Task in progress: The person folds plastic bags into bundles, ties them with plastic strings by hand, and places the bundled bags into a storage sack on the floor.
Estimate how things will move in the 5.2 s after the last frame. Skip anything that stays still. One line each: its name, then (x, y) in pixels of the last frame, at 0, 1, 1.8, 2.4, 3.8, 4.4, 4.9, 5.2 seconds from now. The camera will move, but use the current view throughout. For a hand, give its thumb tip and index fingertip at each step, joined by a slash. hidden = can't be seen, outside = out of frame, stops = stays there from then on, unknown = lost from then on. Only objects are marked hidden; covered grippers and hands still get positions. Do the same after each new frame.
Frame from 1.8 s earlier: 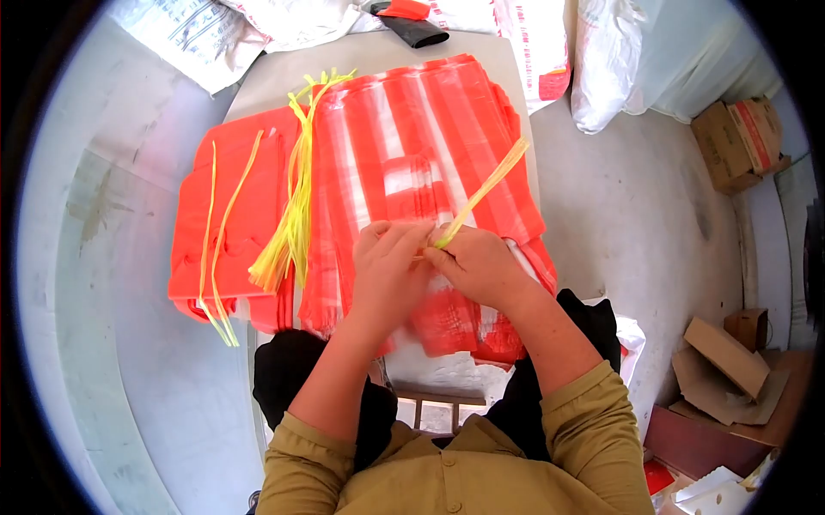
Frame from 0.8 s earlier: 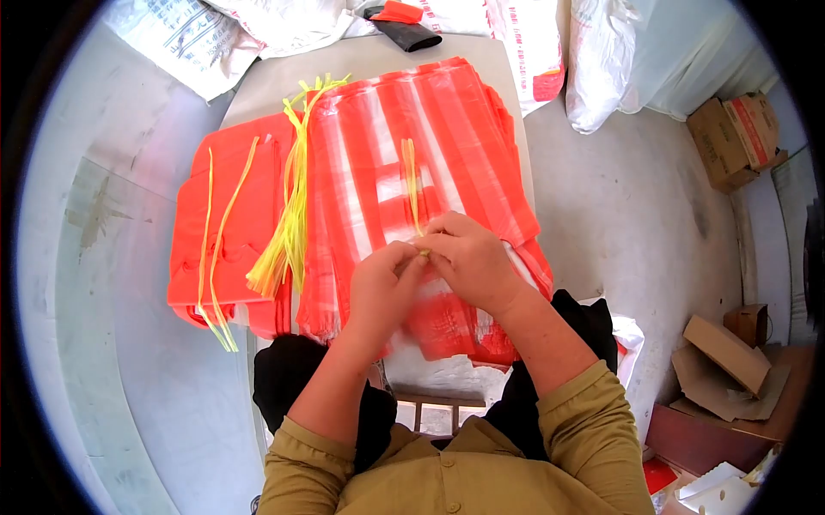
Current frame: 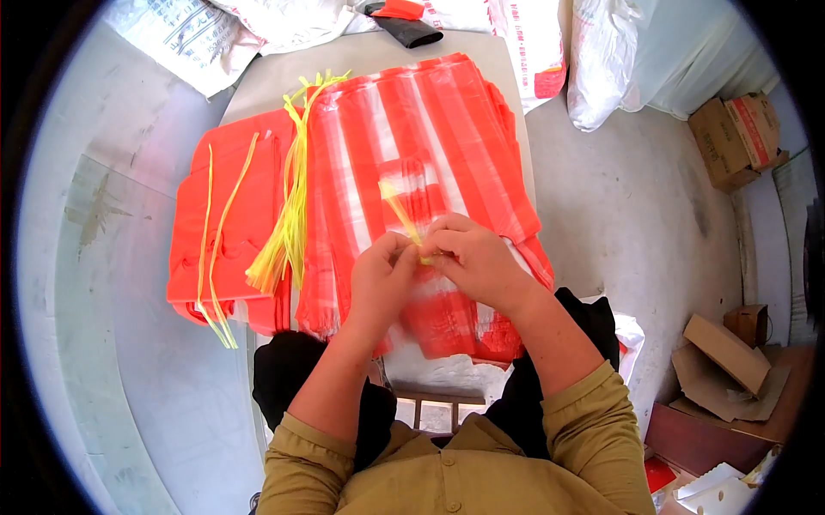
folded red-and-white striped bag bundle: (424, 257) (396, 271) (472, 249) (473, 250) (513, 338) (638, 402) (602, 388) (592, 384)
yellow plastic tie string: (420, 250) (401, 275) (466, 246) (450, 248) (506, 322) (639, 394) (595, 386) (588, 382)
left hand: (414, 248)/(415, 253) (399, 272)/(387, 249) (467, 308)/(461, 285) (461, 311)/(459, 290) (502, 383)/(505, 359) (398, 371)/(401, 370) (414, 380)/(414, 375) (408, 382)/(409, 378)
right hand: (435, 259)/(430, 253) (441, 256)/(434, 210) (478, 221)/(487, 170) (432, 223)/(436, 179) (516, 339)/(518, 281) (629, 409)/(639, 385) (588, 399)/(600, 386) (583, 396)/(591, 389)

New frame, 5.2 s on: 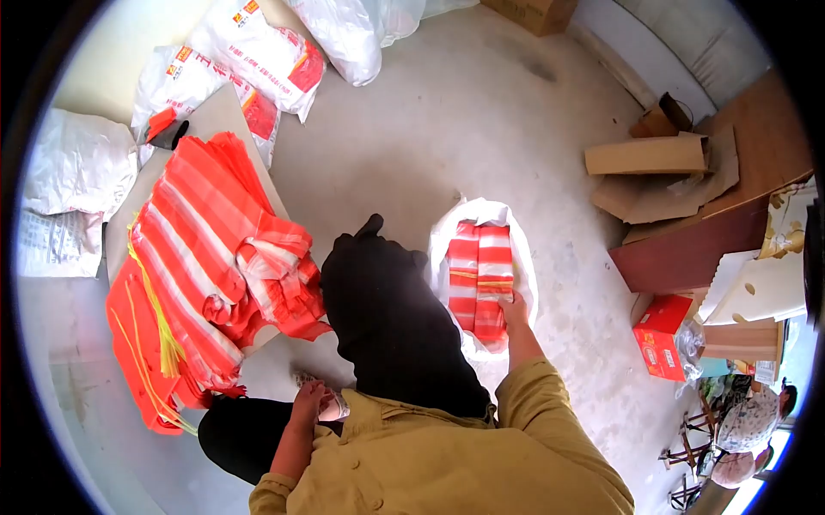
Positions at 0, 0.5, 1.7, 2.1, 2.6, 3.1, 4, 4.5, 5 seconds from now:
folded red-and-white striped bag bundle: (494, 283) (495, 281) (493, 275) (495, 278) (480, 273) stops
right hand: (499, 299)/(507, 286) (484, 325)/(490, 296) (478, 282)/(490, 259) (479, 329)/(483, 304) (486, 336)/(486, 322) (485, 328)/(487, 321) (493, 329)/(502, 324) (450, 230)/(449, 217) (338, 414)/(327, 402)

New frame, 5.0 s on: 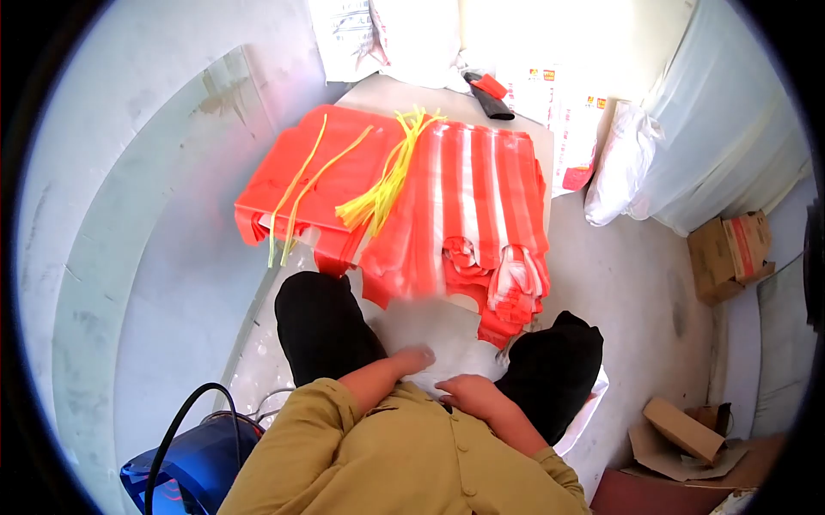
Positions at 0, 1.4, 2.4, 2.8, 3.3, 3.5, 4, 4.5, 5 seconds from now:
left hand: (434, 360)/(430, 358) (434, 359)/(432, 358) (434, 354)/(433, 355) (438, 356)/(435, 356) (440, 355)/(439, 354) (447, 360)/(445, 357) (445, 288)/(445, 272) (415, 248)/(424, 240) (427, 214)/(430, 211)
right hand: (445, 395)/(443, 381) (439, 376)/(438, 363) (435, 281)/(435, 265) (447, 274)/(446, 265) (442, 274)/(447, 259) (453, 267)/(453, 257) (487, 236)/(487, 232) (451, 272)/(454, 251) (463, 276)/(479, 240)

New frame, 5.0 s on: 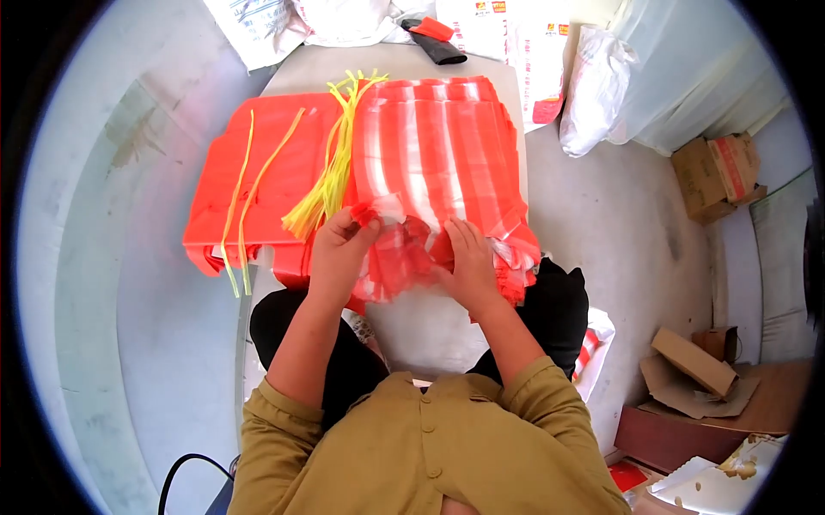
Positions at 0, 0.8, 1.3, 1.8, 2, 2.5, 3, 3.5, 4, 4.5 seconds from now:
batch of red-and-white striped plastic bags: (432, 174) (431, 188) (433, 192) (434, 188) stops
left hand: (375, 220)/(380, 214) (348, 244)/(352, 236) (354, 257)/(356, 252) (421, 233)/(416, 230) (423, 229)/(417, 225) (420, 237)/(423, 225) (425, 250)/(430, 238) (424, 242)/(428, 230) (424, 244)/(429, 233) (424, 257)/(440, 246)
right hand: (438, 266)/(447, 223) (461, 245)/(447, 231) (452, 268)/(441, 253) (447, 281)/(443, 272) (448, 280)/(444, 271) (448, 252)/(446, 249) (502, 227)/(511, 206) (508, 227)/(517, 206) (511, 278)/(512, 246) (497, 233)/(491, 219)

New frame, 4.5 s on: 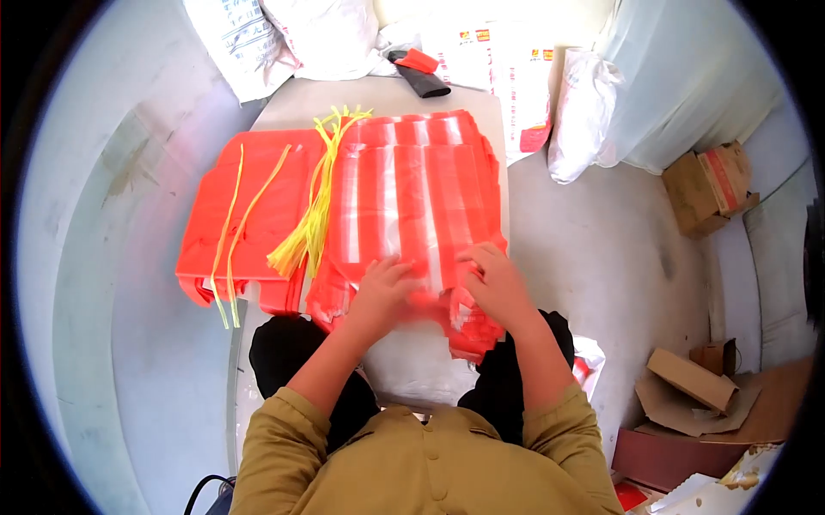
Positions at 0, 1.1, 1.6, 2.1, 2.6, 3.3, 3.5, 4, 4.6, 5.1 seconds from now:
left hand: (401, 296)/(416, 286) (405, 298)/(418, 285) (403, 278)/(402, 273) (405, 273)/(399, 267) (400, 280)/(407, 259) (365, 283)/(361, 275) (364, 265)/(355, 267) (361, 250)/(354, 255) (339, 262)/(334, 253) (342, 272)/(347, 245)
right hand: (470, 273)/(464, 259) (428, 264)/(420, 259) (432, 280)/(427, 263) (429, 292)/(419, 273) (431, 279)/(419, 263) (440, 270)/(439, 267) (435, 251)/(437, 247) (476, 259)/(474, 235) (476, 261)/(473, 254) (477, 262)/(470, 239)

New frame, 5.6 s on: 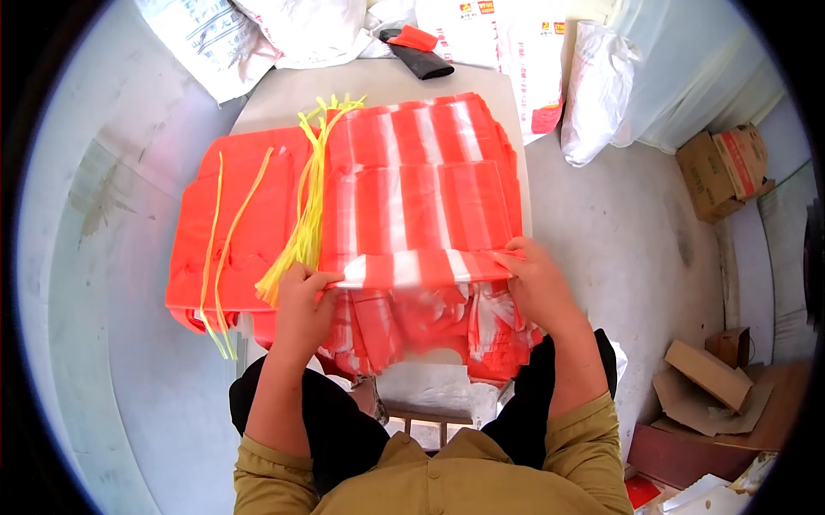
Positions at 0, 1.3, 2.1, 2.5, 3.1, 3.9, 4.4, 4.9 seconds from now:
batch of red-and-white striped plastic bags: (418, 238) (421, 257) (423, 260) (422, 260) (421, 276) (414, 261) (414, 257) (419, 253)
left hand: (329, 291)/(336, 277) (329, 249)/(318, 250) (338, 311)/(341, 274) (334, 304)/(344, 274) (331, 301)/(336, 285) (337, 261)/(327, 240) (380, 290)/(395, 249) (372, 279)/(382, 250)
right hand: (513, 275)/(502, 257) (509, 250)/(508, 242) (509, 295)/(502, 272) (504, 291)/(498, 267) (522, 274)/(516, 263) (493, 236)/(494, 215) (448, 277)/(436, 246) (502, 250)/(490, 226)

